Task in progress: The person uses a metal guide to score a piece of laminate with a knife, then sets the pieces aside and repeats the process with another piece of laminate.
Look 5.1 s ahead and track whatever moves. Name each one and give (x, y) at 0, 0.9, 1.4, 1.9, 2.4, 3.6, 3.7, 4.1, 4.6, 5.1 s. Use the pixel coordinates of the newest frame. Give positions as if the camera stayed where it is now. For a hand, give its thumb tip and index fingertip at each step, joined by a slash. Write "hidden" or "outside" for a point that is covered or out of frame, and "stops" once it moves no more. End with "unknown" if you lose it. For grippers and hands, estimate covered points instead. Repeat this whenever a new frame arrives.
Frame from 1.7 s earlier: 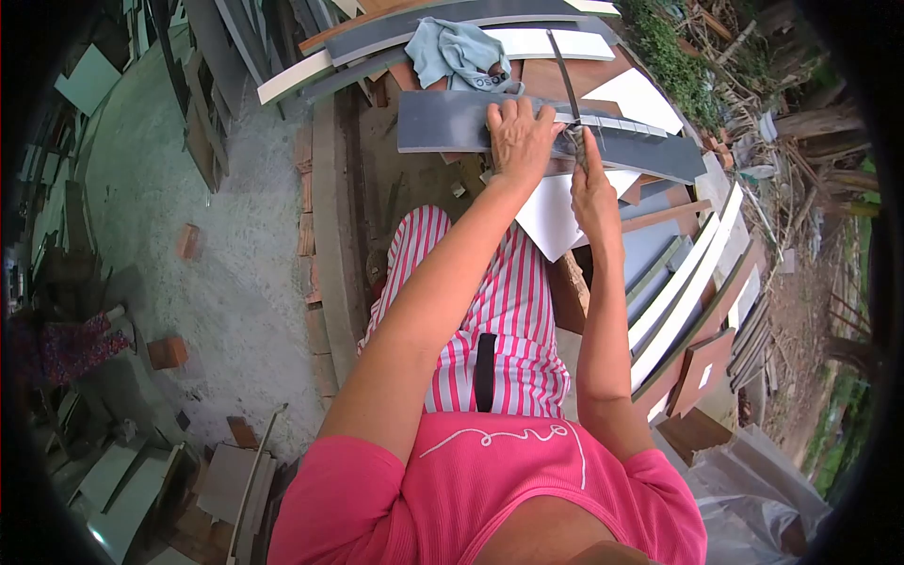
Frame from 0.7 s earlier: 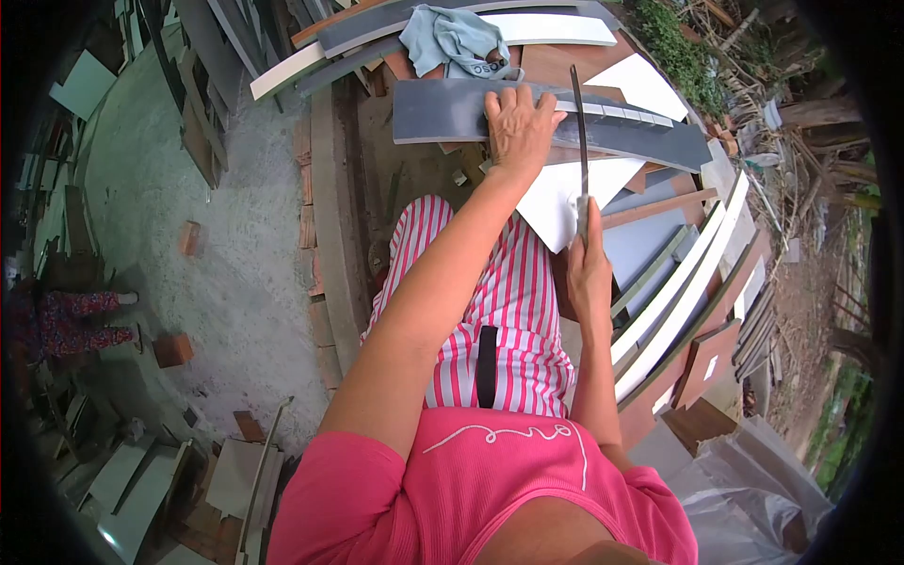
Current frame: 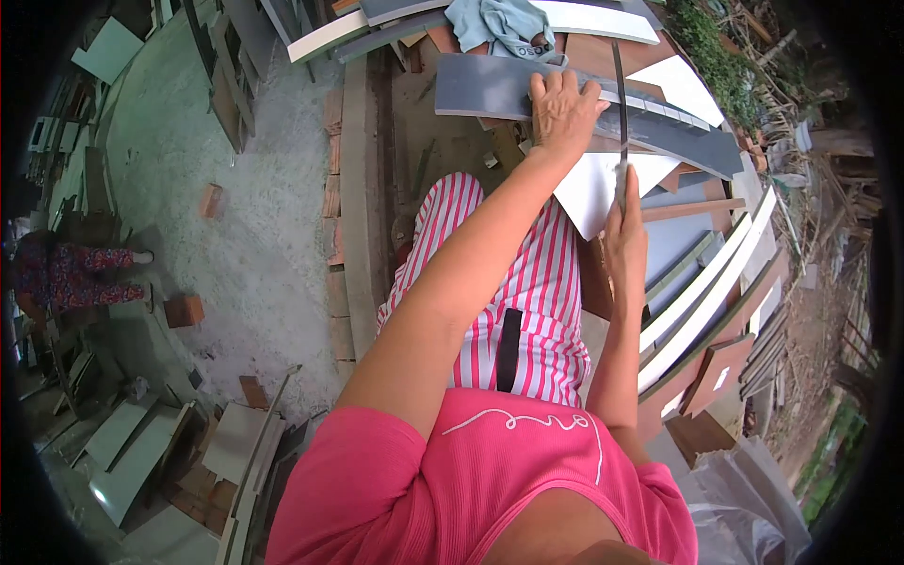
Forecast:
hacksaw blade with wrapped handle: (623, 130) (624, 168) (621, 87) (626, 167) (626, 138) (621, 98) (618, 89) (620, 90) (623, 148) (621, 100)
right hand: (618, 205)/(633, 168) (613, 245)/(632, 208) (621, 164)/(631, 125) (617, 243)/(637, 207) (616, 214)/(634, 178) (621, 173)/(633, 135) (621, 159)/(631, 122) (618, 163)/(630, 127) (614, 227)/(634, 188) (620, 178)/(634, 140)

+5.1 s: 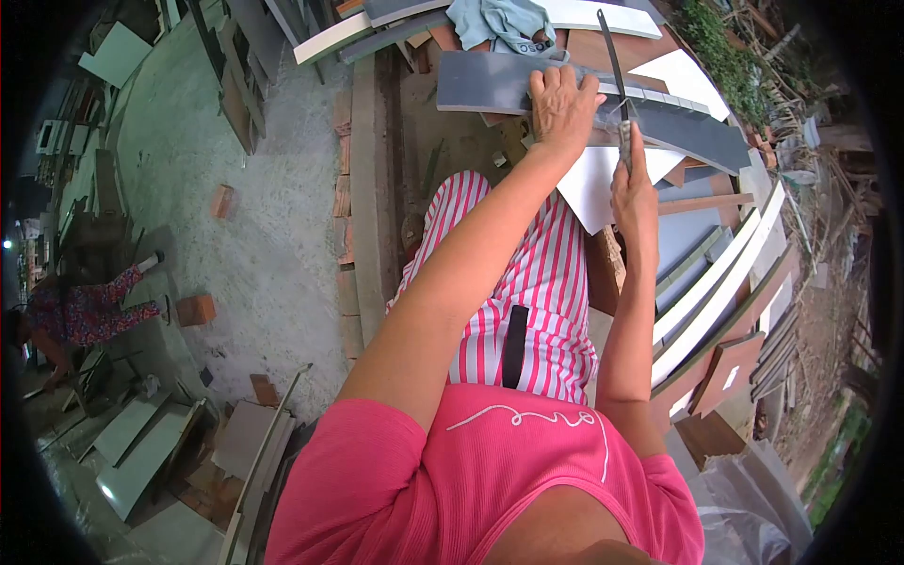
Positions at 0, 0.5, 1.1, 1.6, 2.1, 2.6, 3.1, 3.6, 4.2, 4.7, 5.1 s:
hacksaw blade with wrapped handle: (621, 93) (628, 161) (624, 125) (622, 97) (625, 176) (620, 102) (625, 132) (624, 153) (617, 94) (626, 157) (616, 103)
narrow notched light-gray laminate strip: (637, 92) (638, 93) (636, 93) (636, 91) (635, 92) (636, 93) (636, 93) (634, 94) (633, 93) (629, 83) (627, 75)
left hand: (602, 96)/(588, 84) (602, 98)/(588, 86) (601, 98)/(586, 87) (601, 97)/(587, 85) (598, 96)/(585, 85) (598, 100)/(585, 89) (598, 99)/(585, 87) (598, 100)/(585, 88) (598, 99)/(584, 87) (594, 93)/(581, 83) (589, 81)/(577, 70)
right hand: (623, 171)/(636, 133) (619, 237)/(639, 201) (621, 205)/(636, 167) (621, 177)/(635, 138) (616, 252)/(635, 216) (621, 180)/(636, 138) (624, 209)/(639, 169) (619, 234)/(635, 195) (618, 170)/(632, 131) (621, 239)/(639, 199) (620, 178)/(631, 137)

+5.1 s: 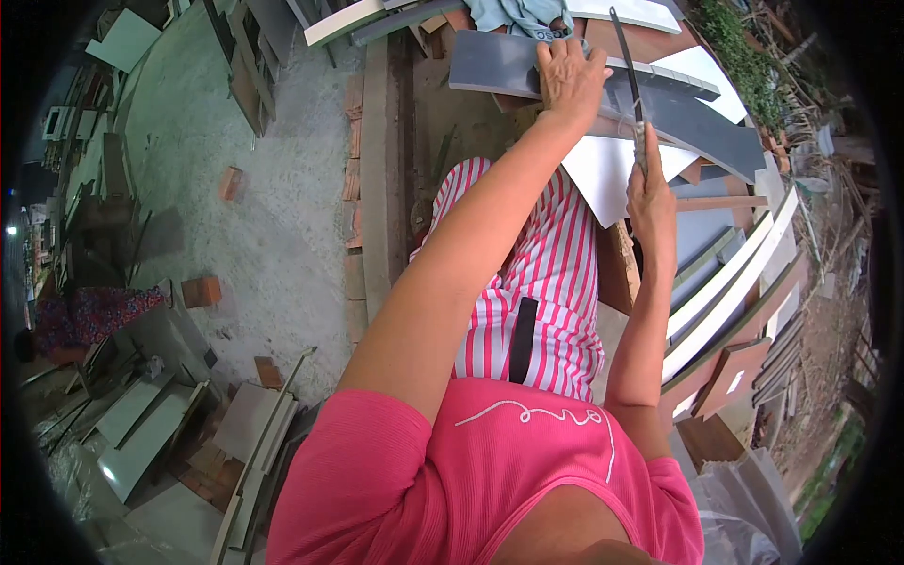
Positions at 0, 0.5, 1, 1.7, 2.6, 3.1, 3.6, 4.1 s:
hacksaw blade with wrapped handle: (636, 95) (642, 138) (635, 104) (630, 80) (634, 103) (636, 102) (636, 160) (630, 81)
right hand: (637, 172)/(650, 131) (633, 221)/(651, 184) (637, 185)/(649, 144) (630, 159)/(644, 119) (635, 183)/(649, 142) (637, 181)/(651, 139) (628, 239)/(647, 202) (633, 157)/(648, 118)

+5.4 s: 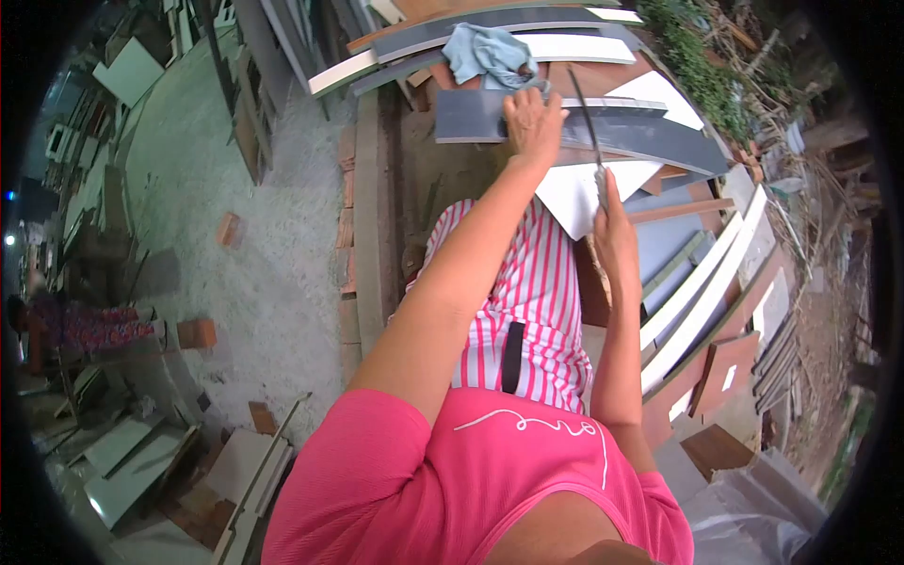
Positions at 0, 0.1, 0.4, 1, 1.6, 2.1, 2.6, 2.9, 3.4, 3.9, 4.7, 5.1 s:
hacksaw blade with wrapped handle: (595, 144) (592, 130) (597, 177) (642, 163) (603, 162) (593, 168) (585, 135) (590, 167) (578, 113) (581, 128) (580, 118) (588, 164)
right hand: (602, 212)/(611, 171) (599, 200)/(608, 158) (595, 250)/(609, 212) (620, 251)/(641, 213) (599, 242)/(616, 202) (593, 243)/(607, 204) (593, 216)/(601, 173) (594, 245)/(606, 205) (588, 190)/(596, 148) (589, 205)/(596, 164) (589, 195)/(598, 152) (590, 241)/(603, 200)

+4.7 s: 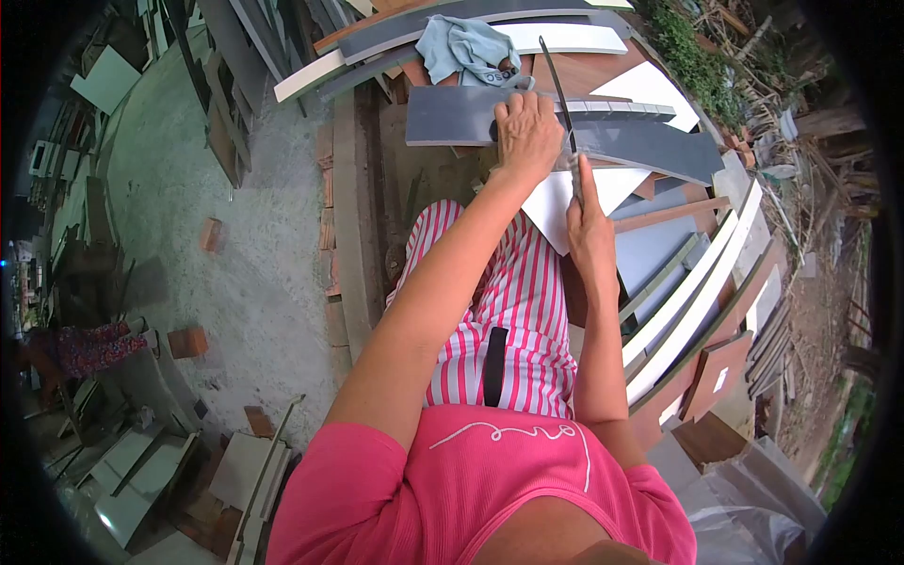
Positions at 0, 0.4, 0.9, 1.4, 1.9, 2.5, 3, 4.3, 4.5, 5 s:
hacksaw blade with wrapped handle: (568, 121) (577, 172) (563, 105) (581, 174) (572, 142) (565, 118) (581, 197) (562, 109) (575, 162) (566, 123)
right hand: (577, 207)/(587, 160) (577, 255)/(592, 212) (574, 189)/(582, 141) (584, 260)/(597, 214) (579, 228)/(591, 181) (577, 204)/(585, 158) (580, 276)/(597, 235) (575, 189)/(583, 142) (581, 246)/(592, 201) (575, 207)/(585, 161)

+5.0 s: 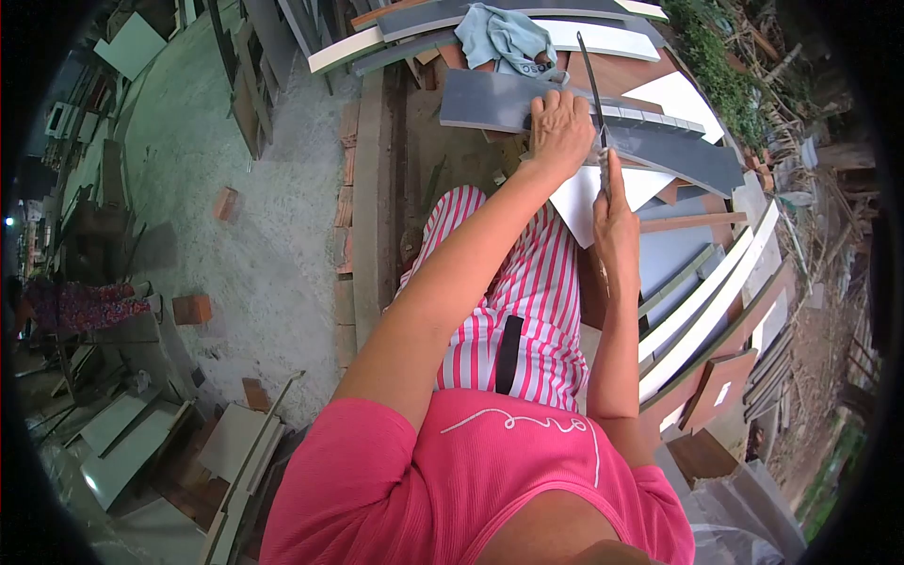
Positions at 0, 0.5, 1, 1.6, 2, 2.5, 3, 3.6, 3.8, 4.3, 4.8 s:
hacksaw blade with wrapped handle: (600, 119) (607, 192) (599, 105) (615, 122) (604, 149) (597, 188) (595, 142) (588, 114) (592, 141) (589, 118) (595, 166)
narrow notched light-gray laminate strip: (631, 113) (631, 115) (631, 116) (641, 130) (639, 128) (635, 125) stops
right hand: (602, 201)/(616, 158) (600, 267)/(619, 229) (600, 181)/(615, 136) (613, 196)/(627, 155) (596, 241)/(619, 196) (591, 269)/(607, 228) (596, 231)/(611, 186) (592, 200)/(607, 153) (589, 230)/(606, 183) (591, 205)/(606, 155) (590, 253)/(607, 207)

